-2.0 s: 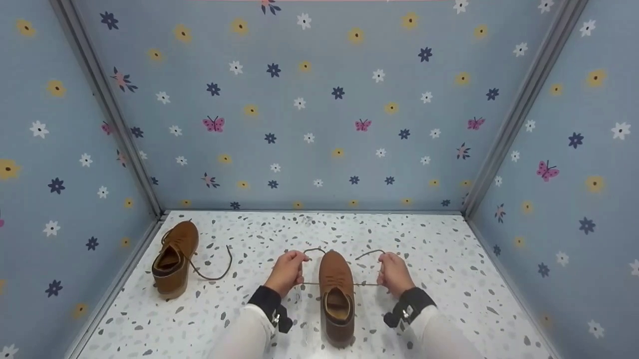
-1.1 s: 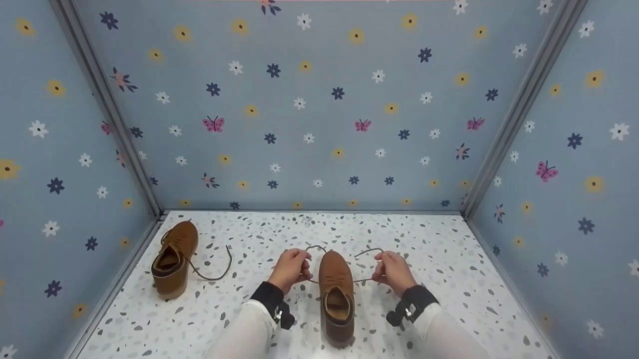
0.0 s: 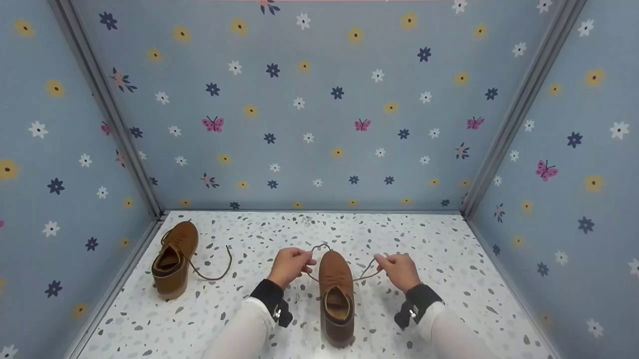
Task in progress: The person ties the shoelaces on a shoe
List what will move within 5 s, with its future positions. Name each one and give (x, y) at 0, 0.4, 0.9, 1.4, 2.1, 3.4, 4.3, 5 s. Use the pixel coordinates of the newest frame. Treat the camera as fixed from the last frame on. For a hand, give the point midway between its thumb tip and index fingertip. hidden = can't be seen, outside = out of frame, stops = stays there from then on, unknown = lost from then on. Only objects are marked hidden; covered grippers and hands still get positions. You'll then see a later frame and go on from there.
brown shoelace: (336, 282) (337, 282) (336, 283) (336, 283) (335, 283) (334, 279) (331, 278) (325, 277)
left hand: (304, 251) (304, 254) (303, 258) (304, 262) (308, 268) stops
right hand: (370, 258) (373, 256) (372, 256) (370, 248) (360, 237) (323, 236) (328, 265) (321, 281)

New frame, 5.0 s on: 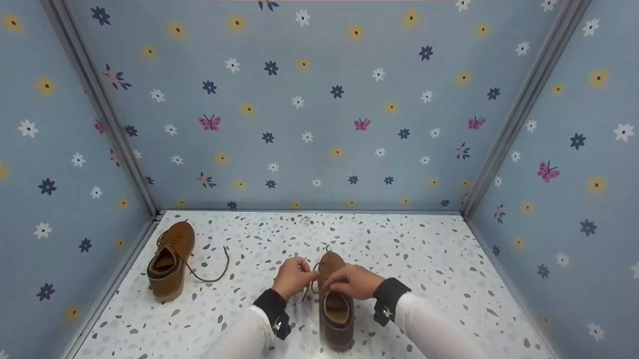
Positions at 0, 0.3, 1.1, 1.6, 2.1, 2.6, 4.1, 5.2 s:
left hand: (306, 269) (305, 270) (303, 267) (308, 259) (309, 262) (296, 268) (291, 272) (307, 278)
right hand: (320, 283) (321, 285) (327, 279) (330, 277) (330, 278) (330, 278) (335, 269) (335, 267)

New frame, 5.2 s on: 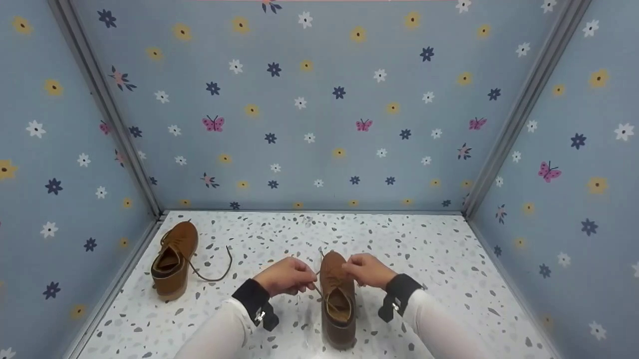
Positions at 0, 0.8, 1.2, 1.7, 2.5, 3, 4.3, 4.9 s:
left hand: (309, 277) (322, 289) (323, 295) (317, 286) (327, 271) stops
right hand: (338, 266) (338, 265) (340, 262) (340, 262) (342, 262) (340, 260) (348, 257) (344, 284)

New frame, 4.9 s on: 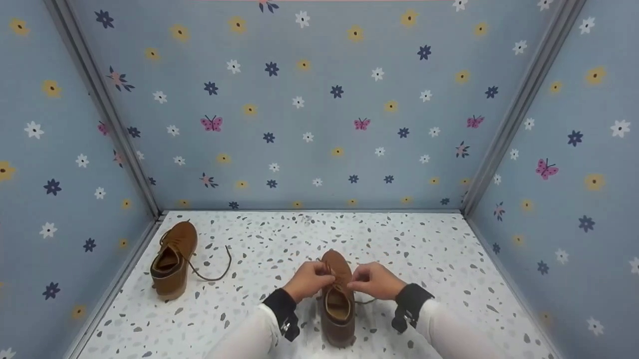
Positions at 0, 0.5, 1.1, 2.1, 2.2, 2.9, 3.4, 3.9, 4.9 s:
right hand: (343, 282) (340, 292) (340, 282) (333, 274) stops

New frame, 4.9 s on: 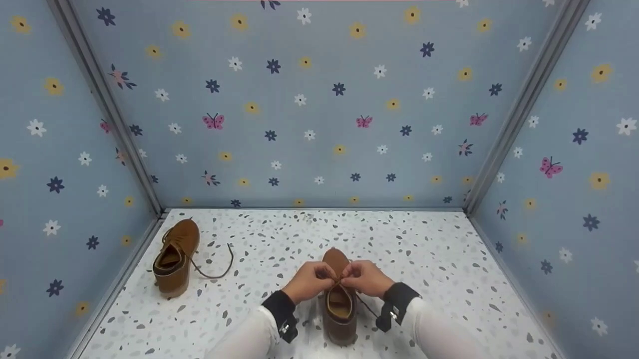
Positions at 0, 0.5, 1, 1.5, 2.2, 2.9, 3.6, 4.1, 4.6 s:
left hand: (327, 276) (327, 277) (327, 277) (327, 277) (317, 255) (329, 270) stops

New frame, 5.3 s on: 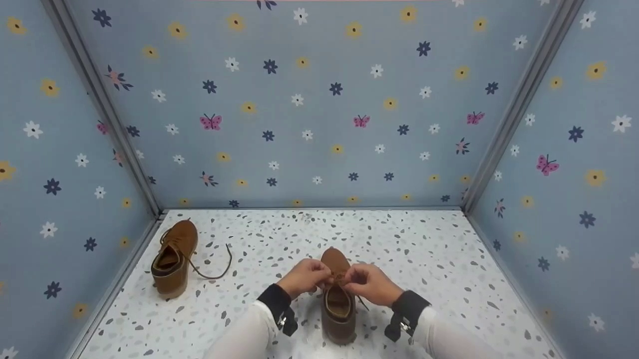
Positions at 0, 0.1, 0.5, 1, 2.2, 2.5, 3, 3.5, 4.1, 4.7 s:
right hand: (339, 281) (341, 280) (346, 278) (351, 277) (351, 275) (351, 275) (352, 273) stops

